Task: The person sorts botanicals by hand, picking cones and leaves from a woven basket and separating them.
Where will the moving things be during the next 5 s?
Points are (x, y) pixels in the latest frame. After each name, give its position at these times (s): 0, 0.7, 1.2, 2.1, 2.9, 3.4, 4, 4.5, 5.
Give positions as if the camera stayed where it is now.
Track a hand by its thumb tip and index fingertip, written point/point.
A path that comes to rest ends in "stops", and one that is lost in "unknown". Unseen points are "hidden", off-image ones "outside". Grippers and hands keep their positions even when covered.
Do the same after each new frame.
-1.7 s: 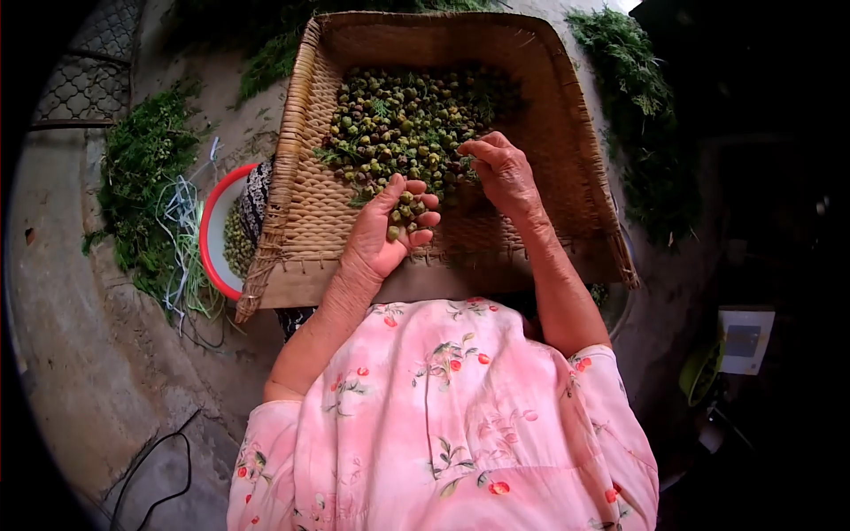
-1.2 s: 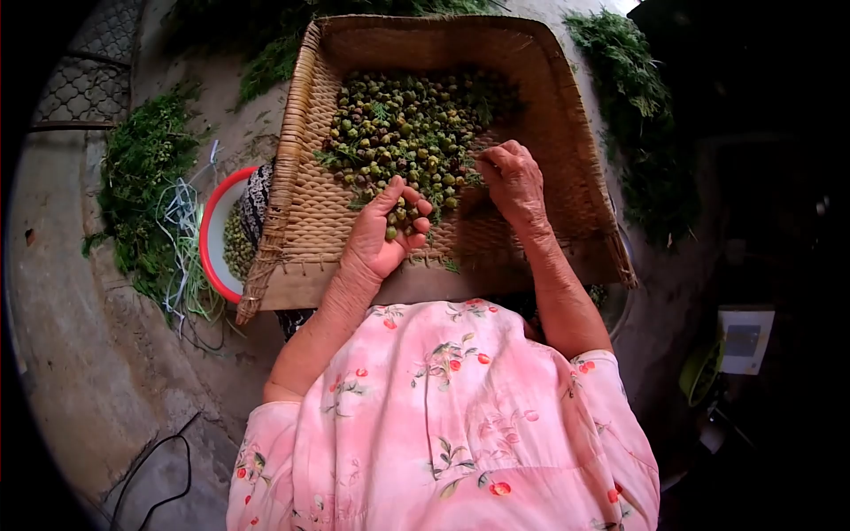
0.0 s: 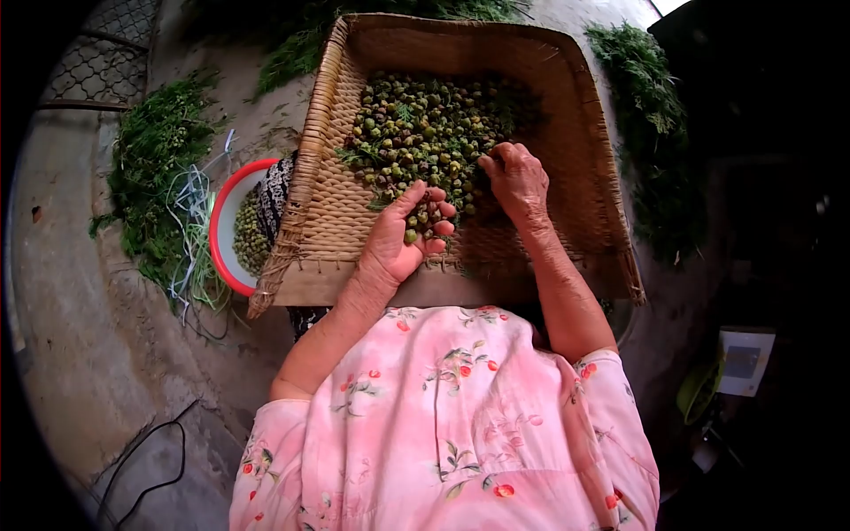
handful of green cones: (424, 220) (424, 222) (423, 222) (423, 221) (423, 222) (424, 220) (420, 219) (409, 221) (394, 220)
left hand: (415, 182)/(437, 195) (418, 190)/(436, 191) (415, 183)/(435, 192) (413, 183)/(434, 191) (413, 184)/(435, 192) (415, 183)/(436, 190) (409, 182)/(429, 190) (390, 181)/(418, 188) (376, 181)/(397, 190)
right hand: (484, 160)/(495, 158) (487, 197)/(487, 184) (474, 175)/(474, 165) (478, 192)/(476, 180) (471, 214)/(468, 198) (465, 205)/(461, 194) (472, 191)/(471, 178) (454, 205)/(451, 182) (509, 200)/(509, 191)

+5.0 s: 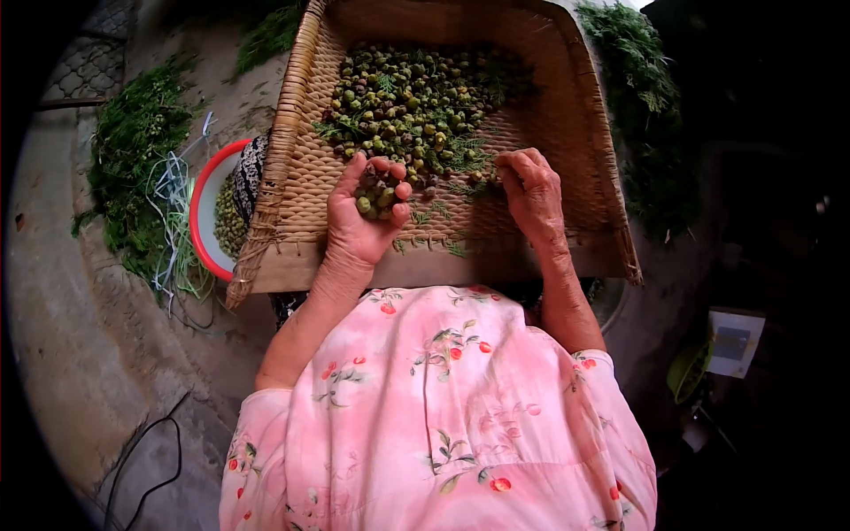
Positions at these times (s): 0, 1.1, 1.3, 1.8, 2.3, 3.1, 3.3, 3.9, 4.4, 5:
handful of green cones: (376, 196) (396, 196) (396, 196) (395, 195) (397, 195) (397, 197) (399, 196) (414, 177) (521, 217) (530, 236)
left hand: (356, 154)/(379, 163) (384, 154)/(405, 163) (384, 152)/(408, 159) (382, 154)/(406, 160) (382, 153)/(407, 160) (385, 155)/(407, 160) (387, 154)/(409, 157) (407, 138)/(428, 139) (537, 190)/(543, 184) (557, 233)/(575, 200)
right hand: (499, 173)/(499, 164) (473, 168)/(474, 152) (455, 157)/(454, 143) (460, 150)/(462, 139) (453, 157)/(458, 146) (482, 175)/(482, 164) (463, 167)/(462, 154) (493, 168)/(469, 168) (545, 183)/(520, 170) (540, 208)/(509, 191)

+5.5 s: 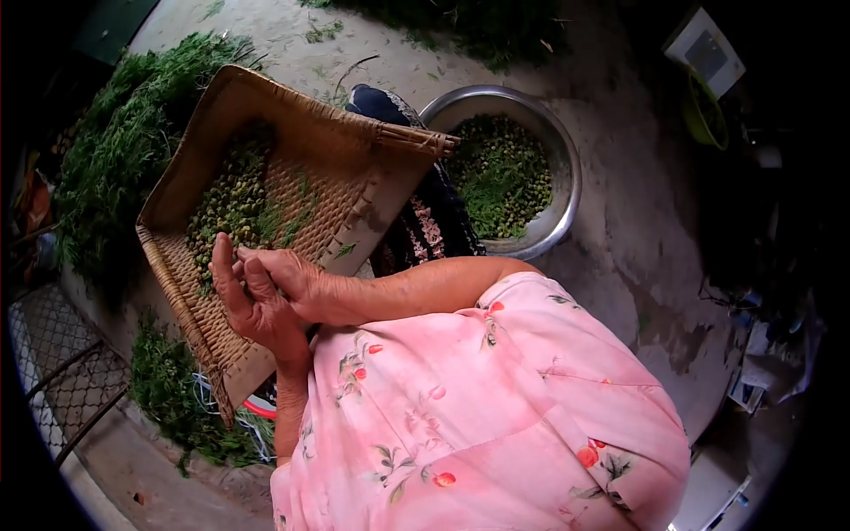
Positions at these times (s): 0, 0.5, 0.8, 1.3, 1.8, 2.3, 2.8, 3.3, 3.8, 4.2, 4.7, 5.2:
woven winnowing basket: (272, 212) (272, 212) (272, 212) (272, 212) (272, 212) (272, 212) (272, 212) (272, 212) (260, 212) (256, 216) (248, 223) (242, 224)
handful of green cones: hidden hidden hidden (257, 270) (232, 319) (192, 352) (221, 402) hidden hidden hidden hidden hidden
left hand: (249, 263)/(223, 242) (253, 261)/(236, 243) (252, 282)/(235, 271) (216, 296)/(218, 283) (230, 297)/(231, 291) (175, 354)/(173, 340) (211, 421)/(211, 401) (192, 400)/(196, 389) (208, 344)/(185, 337) (200, 343)/(178, 328) (191, 341)/(168, 324) (199, 344)/(177, 330)
right hand: (253, 297)/(241, 276) (253, 263)/(242, 269) (252, 301)/(241, 283) (241, 239)/(239, 258) (216, 336)/(205, 330) (177, 392)/(164, 394) (201, 306)/(187, 310) (232, 215)/(216, 214) (313, 115)/(312, 96) (315, 122)/(311, 98) (323, 144)/(327, 112) (316, 134)/(317, 108)

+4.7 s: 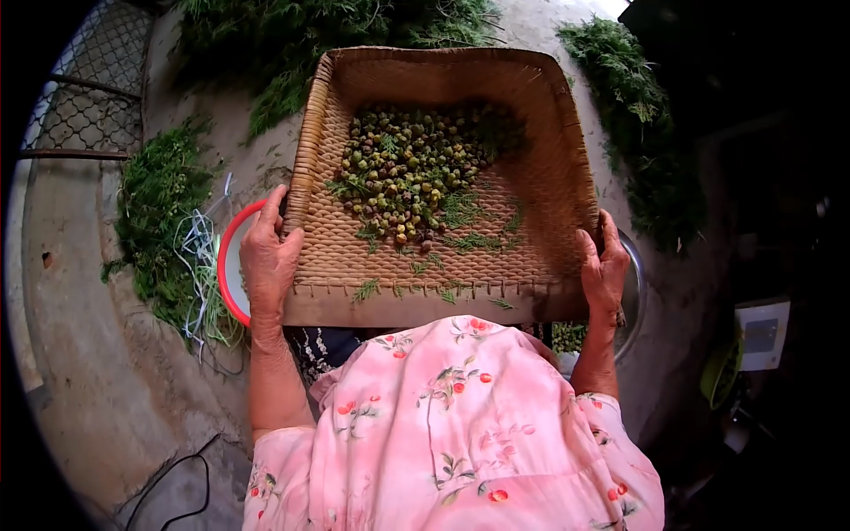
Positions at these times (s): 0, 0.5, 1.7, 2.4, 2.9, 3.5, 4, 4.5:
left hand: (293, 232)/(283, 191) (299, 244)/(289, 208) (389, 236)/(391, 220) (369, 224)/(379, 212) (378, 226)/(385, 214) unknown
right hand: (583, 231)/(600, 210) (577, 212)/(589, 191) (463, 234)/(461, 214) (475, 234)/(471, 212) (457, 226)/(457, 219) (426, 245)/(427, 235) (484, 222)/(481, 209) (460, 235)/(459, 225)

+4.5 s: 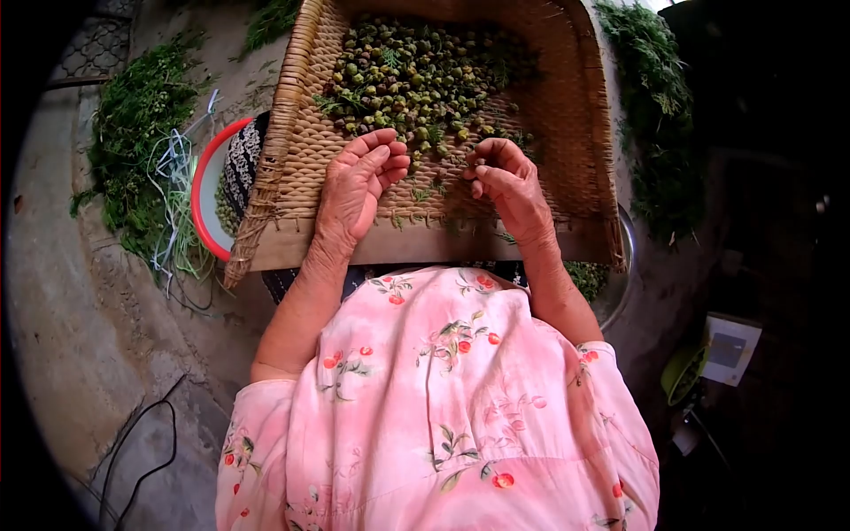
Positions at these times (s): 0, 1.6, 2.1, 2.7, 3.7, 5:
right hand: (472, 169)/(471, 158) (530, 134)/(536, 125) (515, 134)/(518, 124) (514, 105)/(515, 94) (492, 120)/(495, 113) (561, 128)/(547, 119)

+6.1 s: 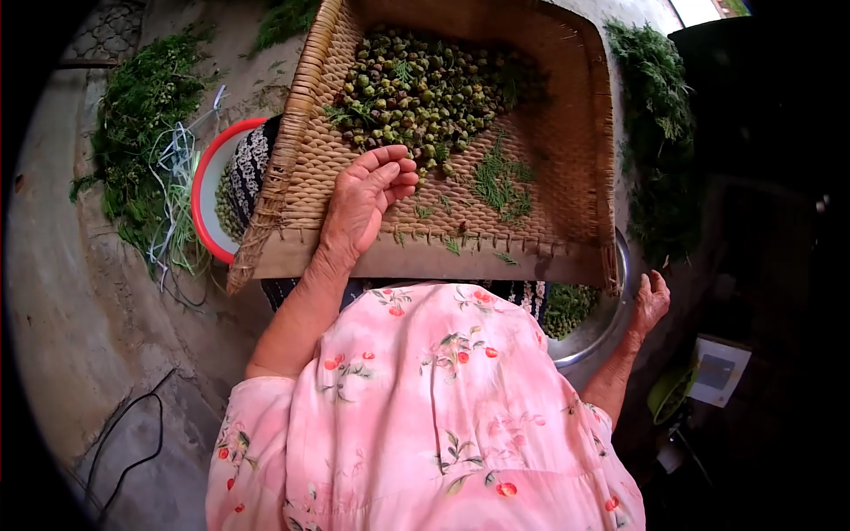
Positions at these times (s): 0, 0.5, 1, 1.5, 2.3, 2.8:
right hand: (651, 275)/(657, 269) (470, 232)/(477, 214) (449, 174)/(458, 162) (449, 155)/(448, 143) (460, 142)/(471, 135) (501, 141)/(495, 134)

